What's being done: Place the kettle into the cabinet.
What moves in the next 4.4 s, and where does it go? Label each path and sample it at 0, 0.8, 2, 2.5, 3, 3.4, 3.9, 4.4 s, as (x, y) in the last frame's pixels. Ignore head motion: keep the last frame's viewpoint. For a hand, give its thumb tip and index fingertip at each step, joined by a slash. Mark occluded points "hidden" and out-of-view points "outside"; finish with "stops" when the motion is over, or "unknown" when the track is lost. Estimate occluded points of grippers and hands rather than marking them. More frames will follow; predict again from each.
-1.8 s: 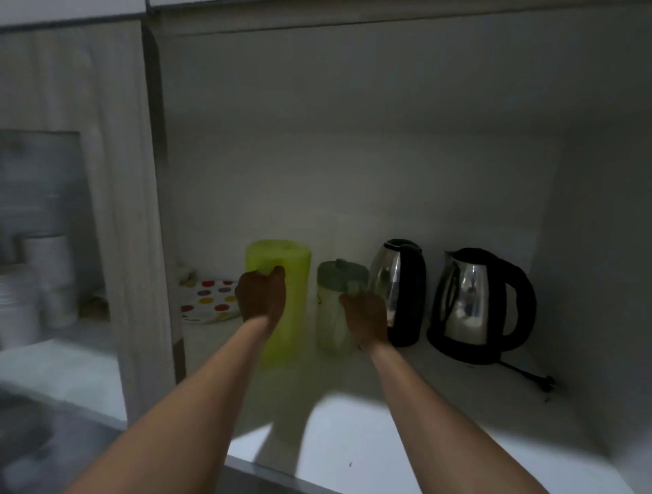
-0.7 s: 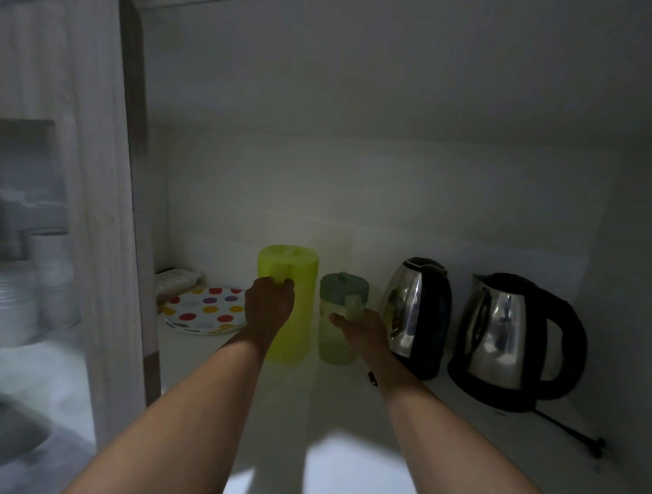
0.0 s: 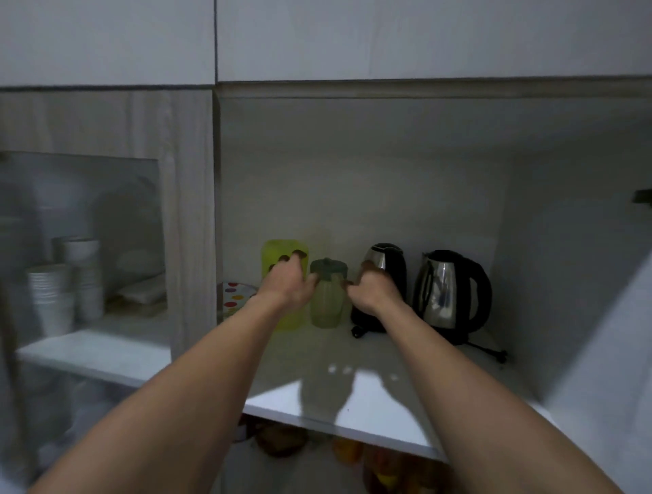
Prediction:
left hand: (317, 272)/(299, 257) outside unknown
right hand: (342, 280)/(361, 273) (109, 366)/(182, 309) unknown

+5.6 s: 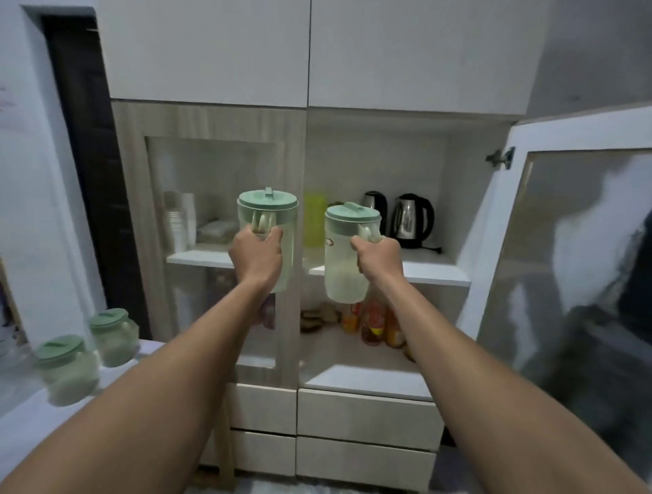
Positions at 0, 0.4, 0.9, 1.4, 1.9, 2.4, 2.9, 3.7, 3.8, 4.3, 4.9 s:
clear pitcher with green lid: (268, 239) (341, 238) (350, 230) (342, 230) (335, 231) stops
clear pitcher with green lid: (349, 253) (411, 254) (402, 235) (382, 236) (365, 234) stops
left hand: (273, 227)/(275, 237) (352, 226)/(352, 230) (358, 218)/(358, 226) (350, 215)/(351, 221) (343, 222)/(345, 226) (343, 223)/(342, 228) (348, 219)/(332, 224) (259, 229)/(243, 230) (233, 236)/(216, 238) (131, 281)/(107, 284) (104, 325)/(80, 330)
right hand: (353, 241)/(356, 250) (417, 243)/(421, 250) (408, 226)/(412, 231) (385, 222)/(387, 226) (366, 226)/(366, 230) (366, 223)/(366, 232) (369, 218)/(382, 219) (286, 227)/(293, 215) (262, 234)/(269, 222) (176, 267)/(181, 256) (138, 305)/(141, 299)

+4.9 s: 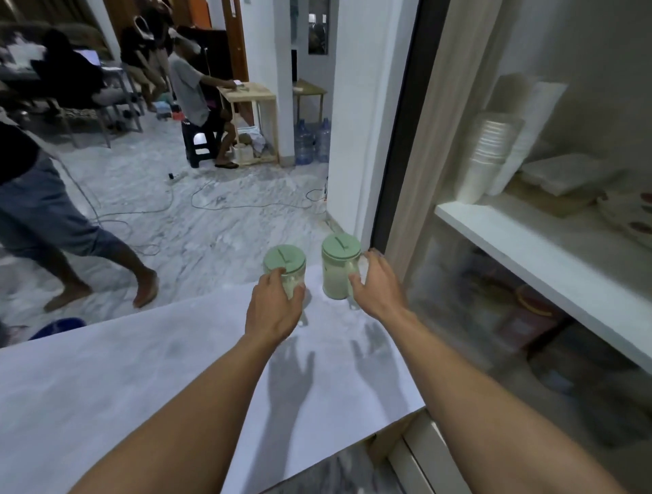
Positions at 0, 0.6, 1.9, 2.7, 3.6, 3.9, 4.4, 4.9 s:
clear pitcher with green lid: (285, 273) (287, 271) (262, 228) hidden hidden hidden hidden hidden
clear pitcher with green lid: (340, 266) (341, 262) (353, 247) hidden hidden hidden hidden hidden
left hand: (300, 283)/(281, 270) (311, 285)/(292, 288) (262, 227)/(263, 240) unknown
right hand: (353, 272)/(364, 259) (339, 278)/(347, 278) (360, 245)/(355, 251) unknown

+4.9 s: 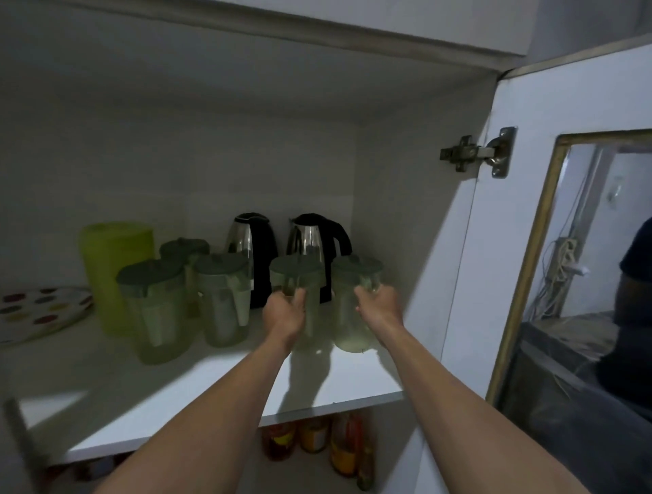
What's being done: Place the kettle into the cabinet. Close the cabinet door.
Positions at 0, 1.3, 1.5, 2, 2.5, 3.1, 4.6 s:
clear pitcher with green lid: (297, 301) (252, 343) stops
clear pitcher with green lid: (357, 304) (343, 306) stops
wood-framed glass cabinet door: (560, 295) (560, 295) (560, 295) (560, 295) (560, 295) outside (320, 322)
left hand: (301, 289)/(301, 305) (302, 250)/(298, 239) (319, 252)/(319, 242) outside unknown
right hand: (356, 290)/(355, 298) (361, 290)/(382, 266) (398, 320)/(425, 274) unknown

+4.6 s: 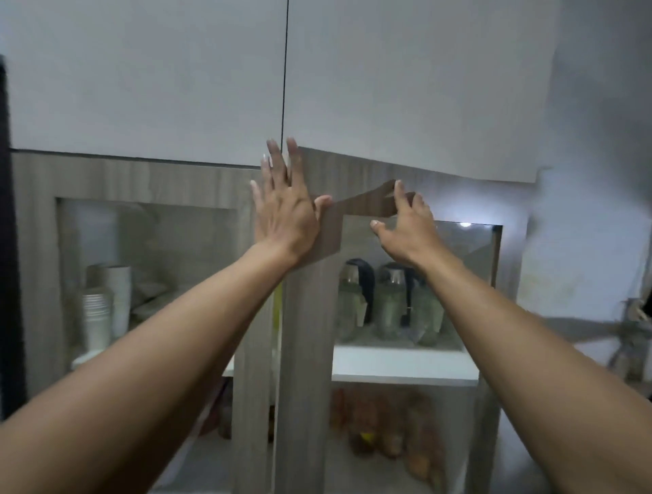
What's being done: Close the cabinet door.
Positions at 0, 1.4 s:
wood-framed glass cabinet door: (407, 331) (392, 307)
left hand: (330, 194)/(290, 140) (326, 226)/(312, 204)
right hand: (373, 220)/(401, 180) (365, 229)/(377, 203)

